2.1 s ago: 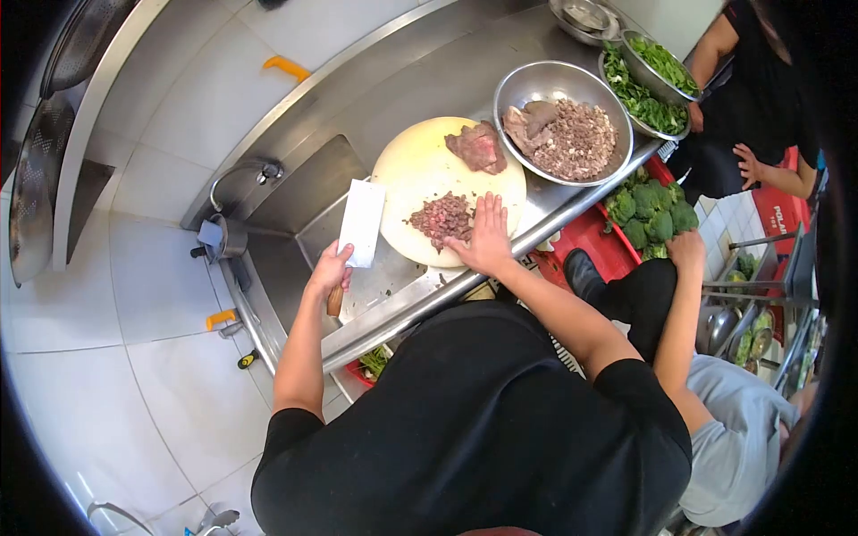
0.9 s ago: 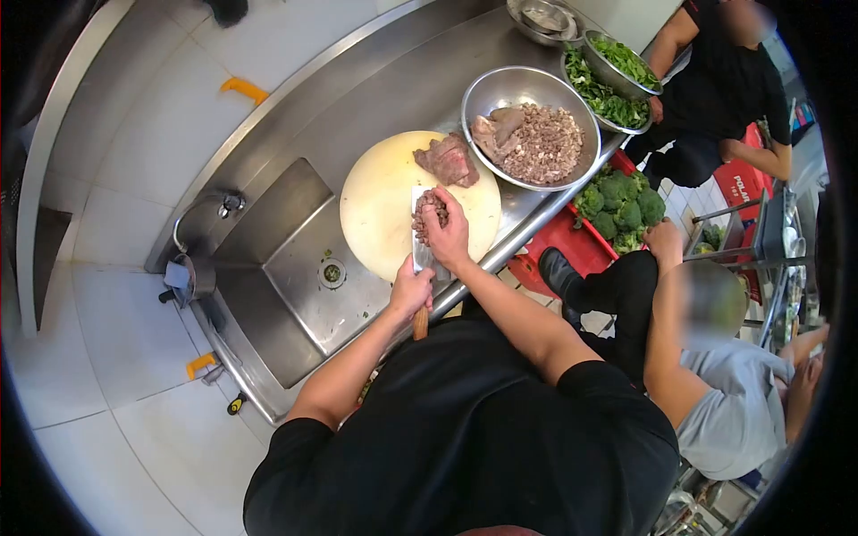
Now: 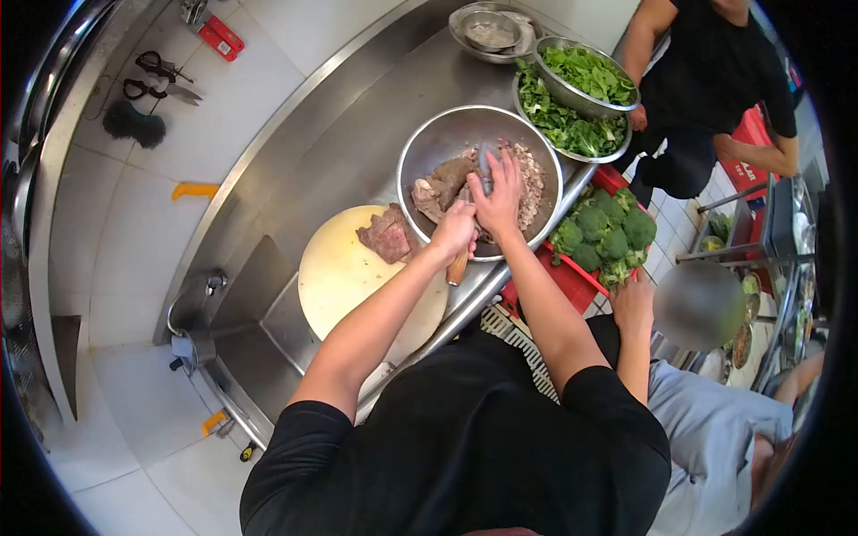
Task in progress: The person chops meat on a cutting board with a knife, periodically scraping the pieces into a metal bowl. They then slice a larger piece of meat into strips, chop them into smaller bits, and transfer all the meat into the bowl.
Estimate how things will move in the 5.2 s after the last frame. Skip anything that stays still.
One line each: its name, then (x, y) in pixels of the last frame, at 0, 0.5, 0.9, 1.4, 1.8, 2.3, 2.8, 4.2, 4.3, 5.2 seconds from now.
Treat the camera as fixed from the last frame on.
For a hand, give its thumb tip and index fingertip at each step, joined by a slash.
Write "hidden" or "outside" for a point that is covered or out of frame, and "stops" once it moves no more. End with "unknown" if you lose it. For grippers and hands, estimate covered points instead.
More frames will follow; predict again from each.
cleaver with wooden handle: (480, 188) (457, 199) (326, 300) (386, 337) (324, 310) (325, 308) (322, 313) (317, 332) (326, 335) (324, 333)
flat slice of meat: (389, 234) (389, 234) (389, 234) (375, 235) (356, 234) (323, 284) (342, 309) (378, 328) (375, 331) (363, 330)
left hand: (474, 205)/(476, 206) (450, 224)/(452, 223) (328, 326)/(334, 327) (380, 365)/(384, 361) (322, 336)/(324, 331) (323, 335)/(322, 332) (322, 344)/(322, 339) (319, 363)/(314, 359) stops
right hand: (479, 176)/(496, 154) (498, 152)/(516, 130) (407, 209)/(402, 198) (379, 242)/(385, 224) (359, 219)/(359, 225) (334, 288)/(319, 282) (368, 301)/(343, 302) (402, 322)/(413, 305) (396, 329)/(398, 309) (365, 325)/(369, 314)

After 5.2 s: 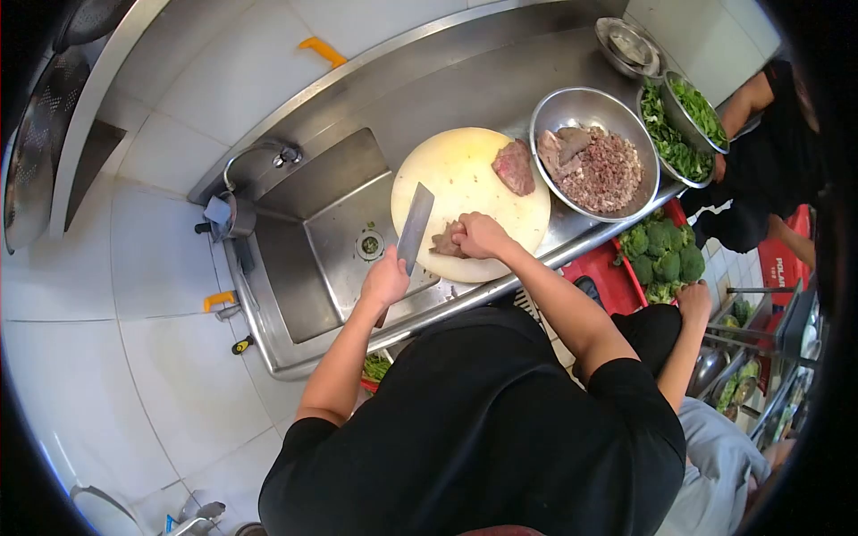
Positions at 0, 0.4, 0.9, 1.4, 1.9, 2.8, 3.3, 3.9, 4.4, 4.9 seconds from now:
cleaver with wooden handle: (414, 229) (410, 227) (420, 231) (424, 220) (424, 220) (445, 218) (444, 234) (453, 229) (457, 237) (467, 224)
flat slice of meat: (452, 241) (433, 235) (463, 228) (479, 226) (463, 241) (452, 242) (456, 242) (458, 242) stops
left hand: (403, 261)/(394, 257) (398, 259)/(392, 256) (404, 266)/(397, 259) (407, 256)/(399, 251) (408, 255)/(400, 249) (425, 258)/(418, 252) (425, 270)/(419, 262) (432, 268)/(425, 261) (439, 275)/(432, 270) (446, 261)/(439, 255)
right hand: (456, 237)/(463, 229) (427, 224)/(427, 220) (467, 236)/(467, 220) (460, 236)/(458, 217) (449, 257)/(446, 236) (448, 250)/(450, 240) (455, 250)/(455, 238) (461, 252)/(462, 241) (467, 252)/(468, 243) (473, 250)/(474, 241)

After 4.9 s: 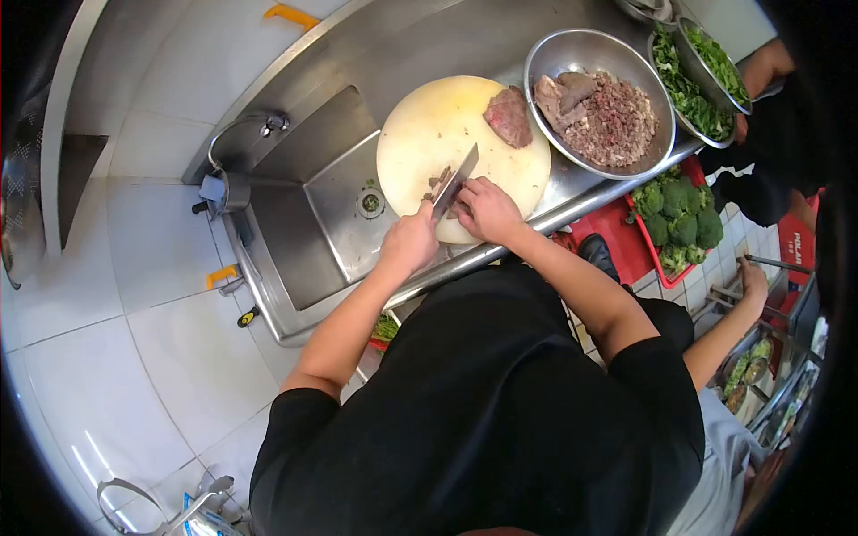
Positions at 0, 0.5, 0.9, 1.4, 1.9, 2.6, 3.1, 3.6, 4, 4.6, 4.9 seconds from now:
cleaver with wooden handle: (454, 182) (449, 208) (456, 200) (460, 205) (457, 202) (452, 193) (461, 202) (472, 193) (475, 200) (482, 210) (487, 210)
left hand: (433, 224)/(426, 217) (429, 243)/(421, 238) (433, 241)/(425, 234) (437, 246)/(429, 238) (434, 241)/(425, 235) (431, 230)/(422, 224) (440, 243)/(432, 235) (443, 232)/(437, 225) (442, 237)/(436, 230) (452, 243)/(446, 238) (458, 246)/(451, 239)
right hand: (463, 211)/(464, 201) (469, 211)/(470, 203) (475, 215)/(476, 204) (481, 216)/(497, 209) (496, 203)/(507, 200) (491, 200)/(495, 186) (471, 216)/(472, 208) (473, 222)/(475, 214) (481, 221)/(483, 214) (493, 223)/(494, 220) (497, 225)/(499, 221)

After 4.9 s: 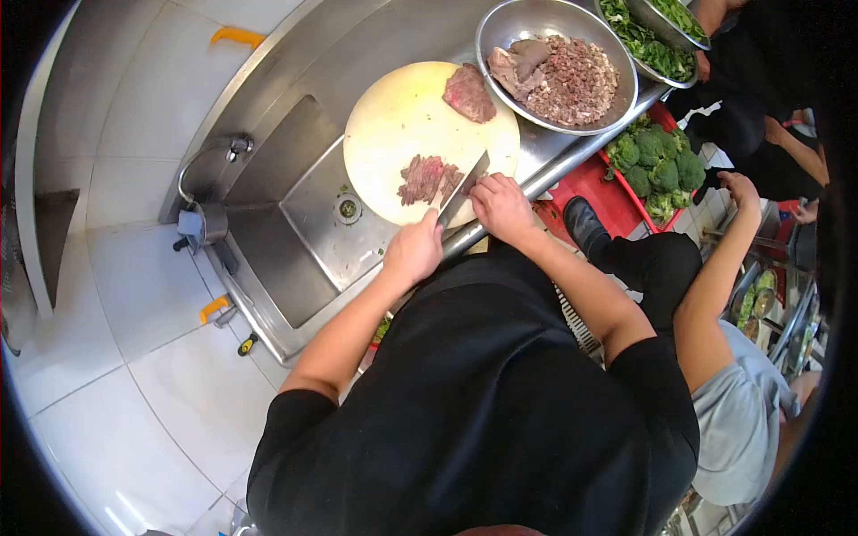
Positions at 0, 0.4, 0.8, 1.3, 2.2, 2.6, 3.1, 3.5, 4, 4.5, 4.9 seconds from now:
cleaver with wooden handle: (463, 189) (360, 176) (369, 183) (365, 177) (369, 177) (376, 148) (374, 180) (388, 186) (385, 176) (392, 179) (400, 180)
left hand: (440, 230)/(432, 225) (359, 217)/(350, 216) (366, 223)/(360, 222) (364, 219)/(359, 220) (362, 215)/(355, 212) (370, 197)/(370, 191) (368, 221)/(362, 218) (386, 228)/(377, 223) (379, 223)/(371, 217) (383, 222)/(376, 218) (387, 230)/(380, 222)
right hand: (475, 202)/(477, 198) (460, 185)/(458, 177) (445, 175)/(436, 163) (434, 212)/(399, 194) (412, 182)/(426, 157) (443, 133)/(444, 134) (414, 194)/(428, 159) (425, 205)/(420, 153) (427, 200)/(420, 162) (426, 172)/(421, 159) (423, 175)/(420, 172)

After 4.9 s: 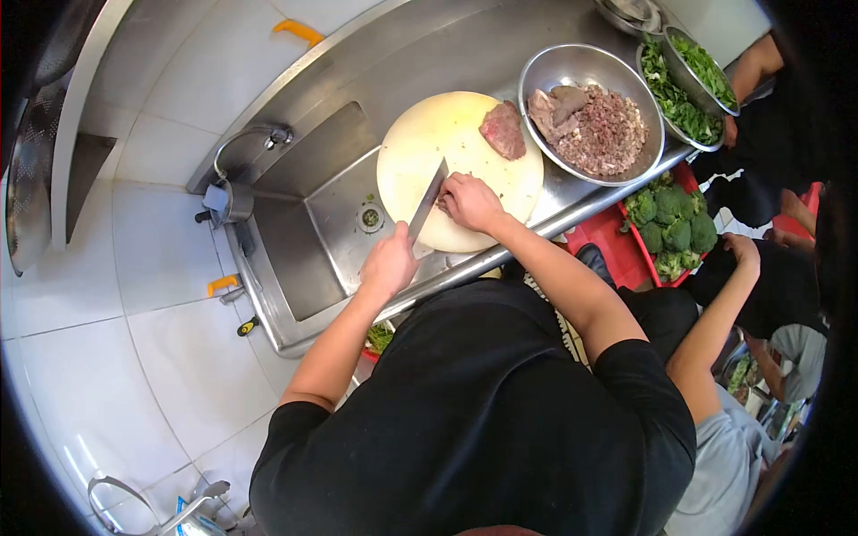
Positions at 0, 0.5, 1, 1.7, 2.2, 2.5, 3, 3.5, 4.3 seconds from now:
cleaver with wooden handle: (428, 200) (431, 197) (436, 207) (439, 206) (448, 213) (455, 189) (455, 206) (456, 209) (461, 204)
flat slice of meat: (448, 200) (450, 201) (452, 205) (455, 207) (458, 208) (459, 207) (464, 208) stops
left hand: (408, 243)/(402, 235) (415, 238)/(406, 231) (420, 248)/(412, 242) (423, 251)/(413, 244) (432, 255)/(423, 248) (437, 230)/(430, 223) (436, 246)/(426, 237) (435, 249)/(426, 241) (441, 242)/(431, 235)
right hand: (449, 199)/(447, 195) (449, 198)/(451, 195) (452, 203)/(454, 199) (460, 203)/(461, 200) (468, 205)/(469, 202) (470, 205)/(469, 201) (474, 208)/(473, 204) (476, 208)/(478, 204) (472, 220)/(475, 207)

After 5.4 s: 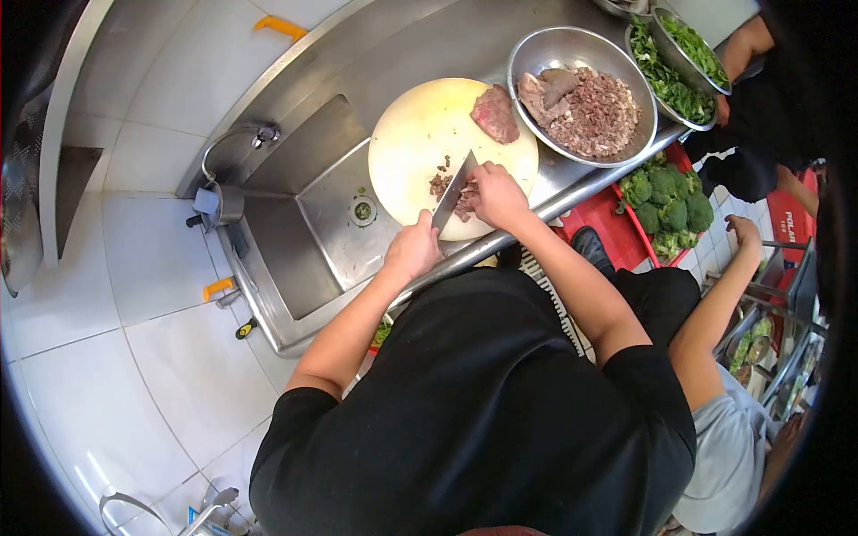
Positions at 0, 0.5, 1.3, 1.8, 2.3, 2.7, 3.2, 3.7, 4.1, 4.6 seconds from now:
cleaver with wooden handle: (453, 192) (447, 208) (456, 199) (464, 183) (461, 184) (460, 198) (468, 180) (474, 181) (470, 198) (467, 205)
left hand: (434, 230)/(425, 225) (426, 249)/(418, 244) (436, 240)/(428, 234) (443, 223)/(435, 217) (438, 225)/(428, 218) (437, 239)/(430, 234) (449, 220)/(440, 213) (452, 223)/(443, 216) (452, 238)/(442, 230) (448, 245)/(438, 240)
right hand: (474, 197)/(473, 185) (473, 203)/(473, 192) (471, 201)/(473, 197) (470, 206)/(476, 190) (477, 204)/(478, 193) (474, 202)/(476, 196) (483, 204)/(481, 196) (483, 206)/(483, 201) stops

